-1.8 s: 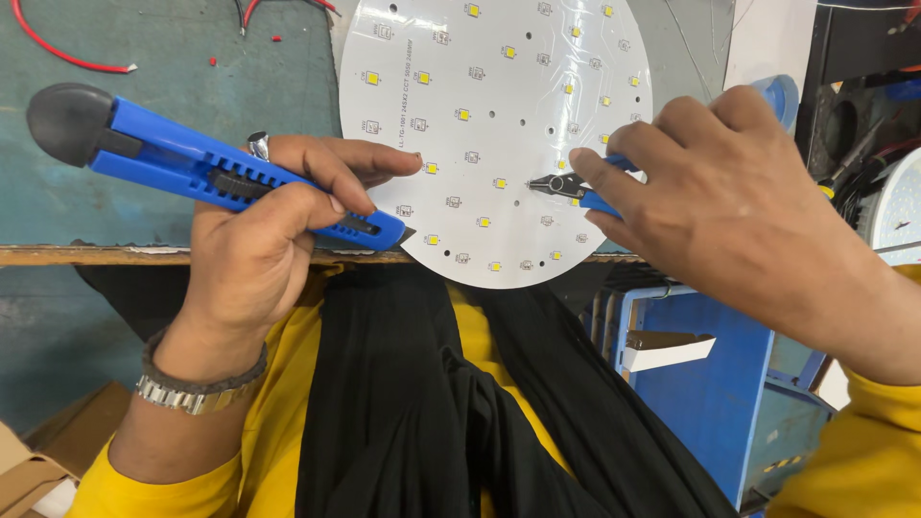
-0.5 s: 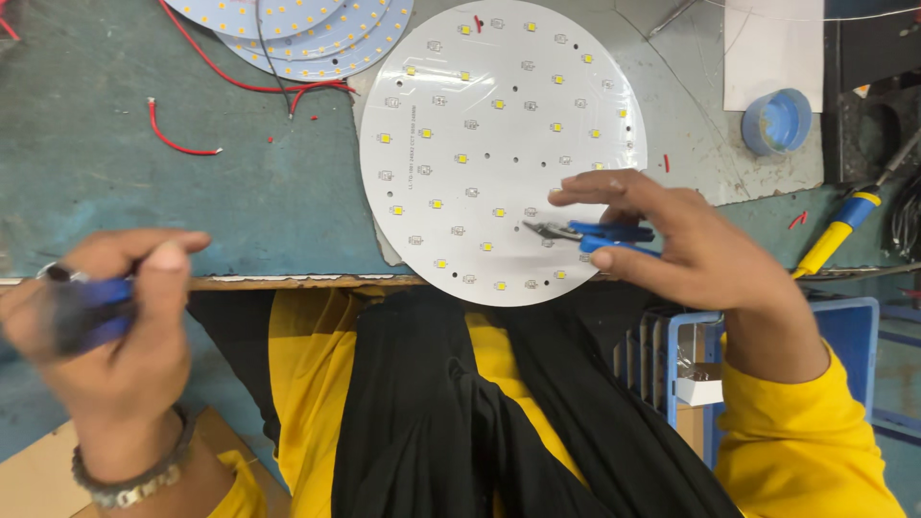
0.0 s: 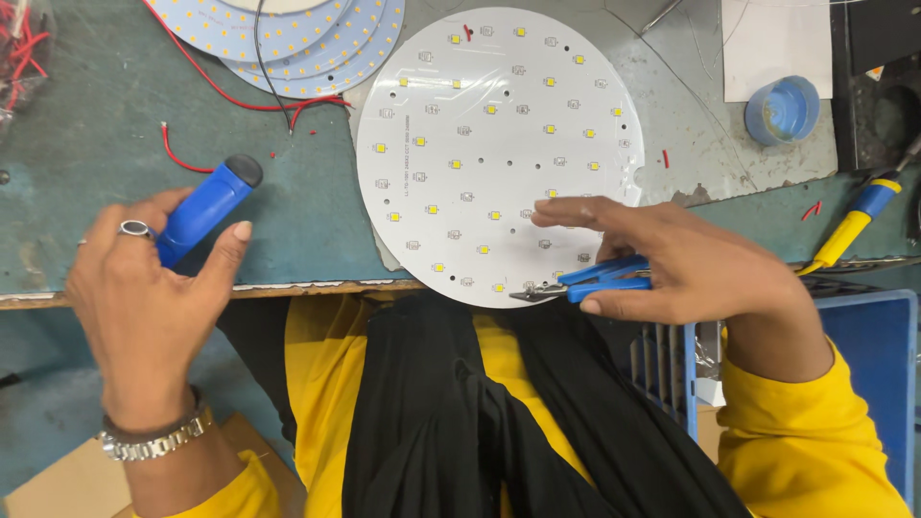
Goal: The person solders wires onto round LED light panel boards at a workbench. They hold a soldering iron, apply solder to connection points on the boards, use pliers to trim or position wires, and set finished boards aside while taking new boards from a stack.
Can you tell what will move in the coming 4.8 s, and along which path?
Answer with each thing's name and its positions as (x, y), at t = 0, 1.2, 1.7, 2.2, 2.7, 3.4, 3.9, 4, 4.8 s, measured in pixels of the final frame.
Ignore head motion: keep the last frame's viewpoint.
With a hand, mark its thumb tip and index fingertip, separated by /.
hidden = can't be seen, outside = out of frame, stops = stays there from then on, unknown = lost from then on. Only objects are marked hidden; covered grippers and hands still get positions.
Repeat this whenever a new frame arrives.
blue utility knife: (194, 219) (168, 200) stops
blue-handled cutting pliers: (587, 282) (649, 104) stops
small blue flux cup: (781, 111) (781, 111) (781, 111) (781, 111) (781, 111) (769, 111) (690, 163) (691, 161) (689, 169)
right hand: (590, 307)/(541, 205) (667, 71)/(685, 27) (656, 50)/(667, 38) (704, 33)/outside (616, 158)/(603, 150) (709, 145)/(857, 69) (635, 200)/(791, 154) (635, 200)/(795, 153) (635, 206)/(808, 151)

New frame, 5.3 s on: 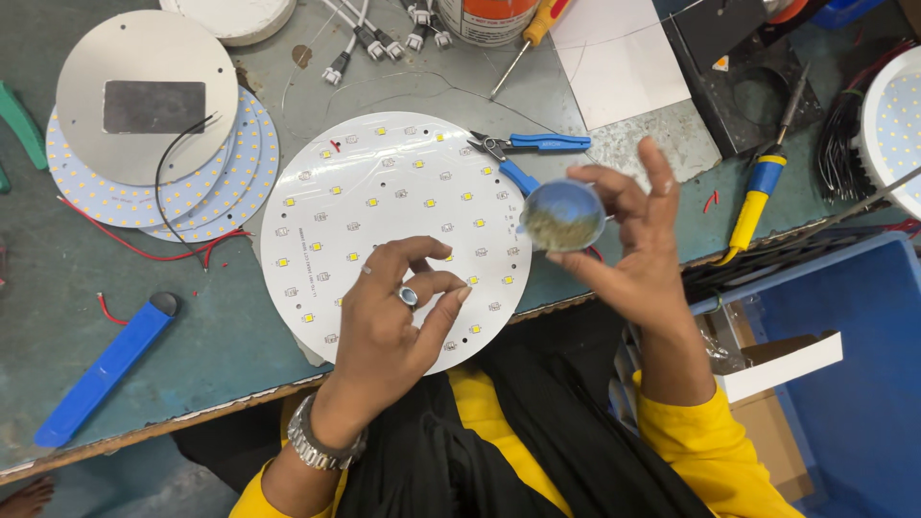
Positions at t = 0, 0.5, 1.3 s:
small blue flux cup: (563, 216) (547, 227) (613, 135)
left hand: (459, 293)/(452, 285) (459, 290)/(452, 285) (349, 293)/(341, 285)
right hand: (554, 255)/(648, 143) (538, 268)/(628, 145) (603, 165)/(682, 65)

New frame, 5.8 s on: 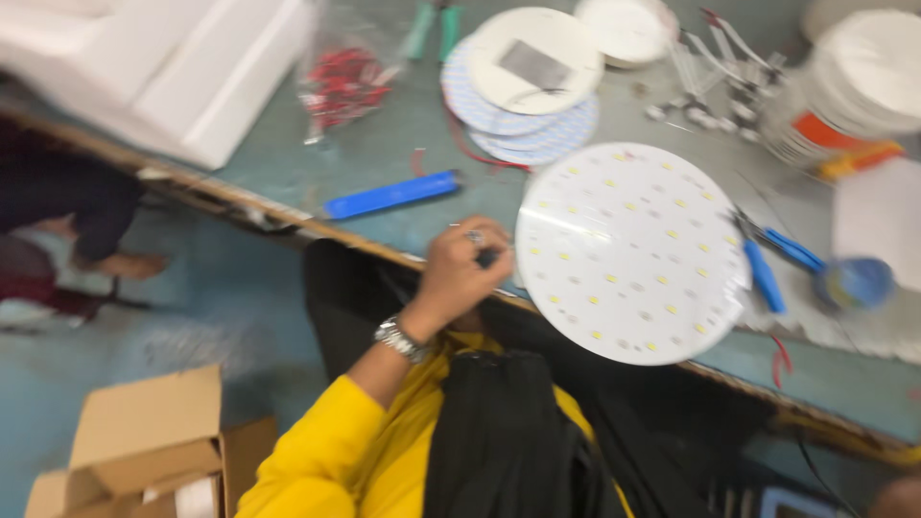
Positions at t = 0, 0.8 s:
left hand: (508, 255)/(503, 252) (554, 234)/(553, 224)

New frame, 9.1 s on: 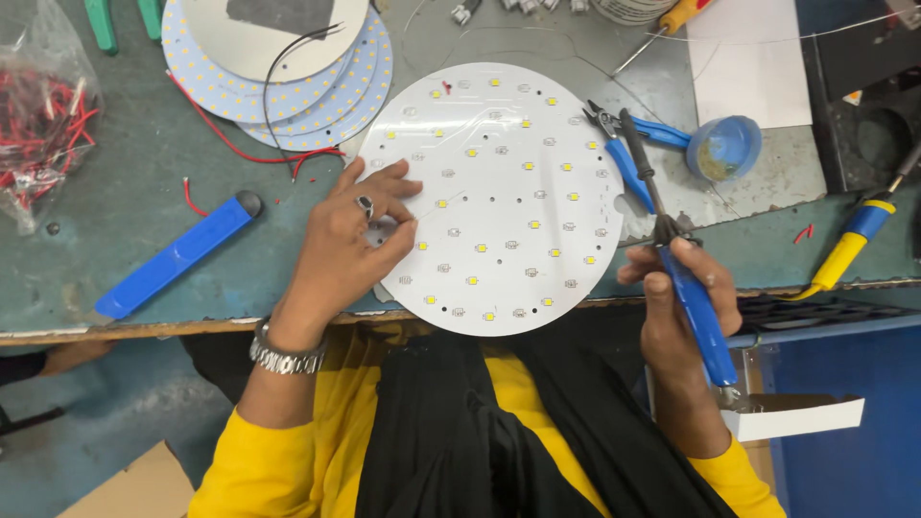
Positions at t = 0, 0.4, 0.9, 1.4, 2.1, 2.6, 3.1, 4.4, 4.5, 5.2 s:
blue soldering iron: (679, 266) (640, 257) (644, 258) (656, 155) (710, 200) (742, 226) (646, 228) (704, 266) (698, 264) (638, 282)
short piece of solder wire: (439, 207) (435, 215) (426, 265) (435, 249) (483, 236) (406, 177) (416, 246) (462, 257) stops
large white round LED board: (488, 199) (493, 195) (473, 223) (480, 204) stops
left hand: (411, 226)/(402, 224) (405, 235)/(398, 233) (394, 286)/(387, 284) (403, 267)/(396, 261) (444, 255)/(434, 250) (371, 205)/(358, 198) (385, 270)/(375, 264) (434, 272)/(426, 266) stops
right hand: (655, 274)/(680, 243) (618, 281)/(637, 245) (621, 286)/(642, 248) (634, 184)/(652, 145) (686, 234)/(711, 194) (707, 260)/(746, 223) (624, 255)/(642, 218) (702, 259)/(707, 250) (688, 259)/(698, 247) (590, 271)/(598, 253)

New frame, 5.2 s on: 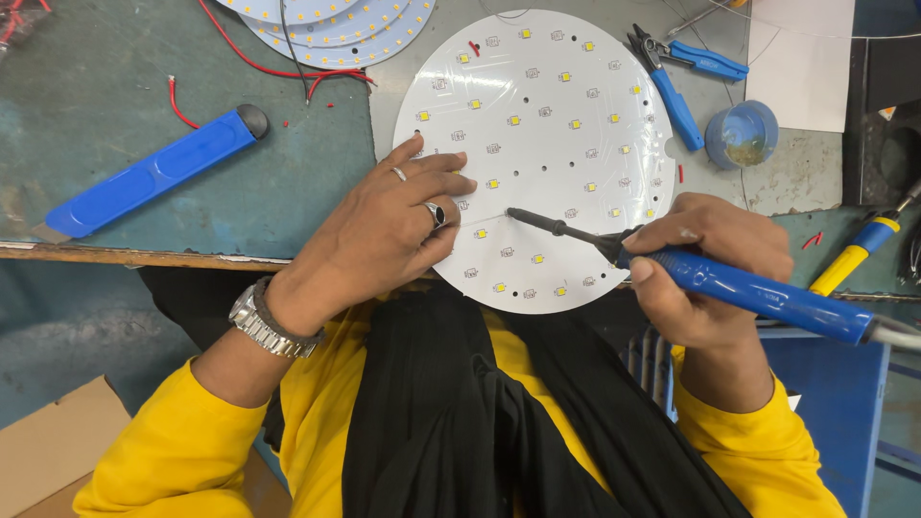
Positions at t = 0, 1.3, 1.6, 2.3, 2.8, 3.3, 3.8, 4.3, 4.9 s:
blue soldering iron: (684, 269) (691, 273) (678, 277) (691, 268) (678, 274) (696, 277) (684, 277) (680, 278) (727, 271)
right hand: (635, 252)/(643, 234) (651, 260)/(658, 242) (633, 263)/(640, 251) (647, 258)/(653, 242) (633, 263)/(637, 249) (647, 262)/(651, 246) (638, 260)/(647, 249) (634, 265)/(642, 252) (698, 257)/(705, 241)

